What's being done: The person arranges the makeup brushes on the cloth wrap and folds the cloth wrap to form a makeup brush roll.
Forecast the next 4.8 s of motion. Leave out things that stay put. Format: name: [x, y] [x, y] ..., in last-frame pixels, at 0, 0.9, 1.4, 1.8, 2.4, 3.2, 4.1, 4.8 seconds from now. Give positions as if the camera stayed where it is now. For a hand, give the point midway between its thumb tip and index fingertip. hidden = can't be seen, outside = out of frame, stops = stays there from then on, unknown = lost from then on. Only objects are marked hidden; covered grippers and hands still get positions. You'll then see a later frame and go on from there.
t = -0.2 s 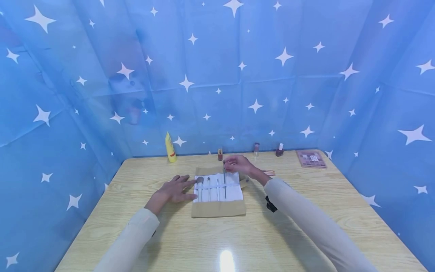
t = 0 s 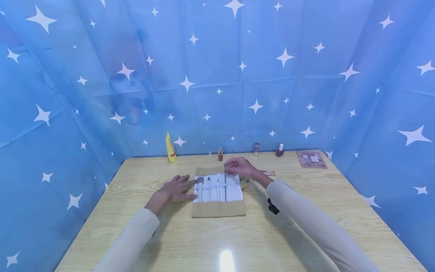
right hand: [231, 167] [232, 180] [235, 180] [241, 177] [262, 171] [277, 175] [278, 181] [273, 169]

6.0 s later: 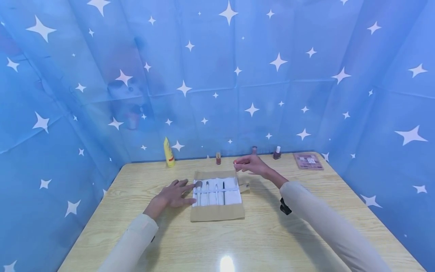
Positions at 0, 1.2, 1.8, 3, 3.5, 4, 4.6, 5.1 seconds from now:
thin pink makeup brush: [237, 173] [229, 184] [230, 191] stops
right hand: [240, 164] [232, 174] [234, 183] [236, 186] [243, 182] [255, 173] [267, 168] [272, 172]

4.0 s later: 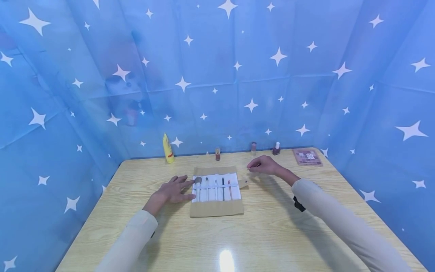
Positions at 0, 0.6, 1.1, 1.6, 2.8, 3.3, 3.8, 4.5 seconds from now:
thin pink makeup brush: [261, 170] [261, 170] [259, 169] [259, 170] [257, 165] [255, 163] [246, 165] [236, 169]
right hand: [255, 169] [267, 164] [271, 168] [272, 171] [268, 161] [263, 156] [253, 155] [241, 160]

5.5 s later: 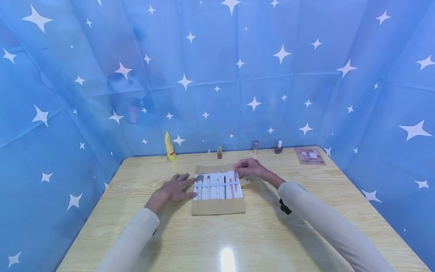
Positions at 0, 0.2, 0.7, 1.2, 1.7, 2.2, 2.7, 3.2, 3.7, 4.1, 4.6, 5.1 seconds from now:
beige cloth brush wrap with white lining: [218, 190] [218, 190] [218, 190] [218, 190] [220, 189] [223, 192] [227, 193] stops
thin pink makeup brush: [232, 188] [232, 188] [232, 188] [232, 188] [233, 183] [233, 181] [230, 179] [231, 183] [231, 186] [232, 187] stops
right hand: [241, 170] [241, 174] [242, 180] [245, 178] [242, 195] [255, 199] [253, 193] [256, 206] [261, 204] [256, 193] [252, 193] [252, 203]

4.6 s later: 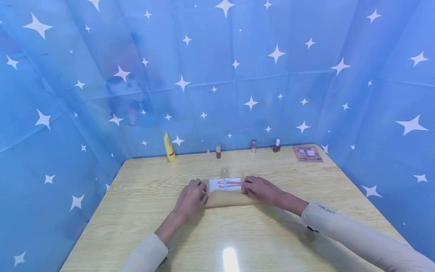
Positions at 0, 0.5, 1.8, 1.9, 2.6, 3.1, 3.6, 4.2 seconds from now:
left hand: [211, 196] [213, 204] [220, 189] [223, 185] [231, 184] [232, 188] [233, 193] [234, 193]
right hand: [250, 191] [250, 200] [235, 195] stops

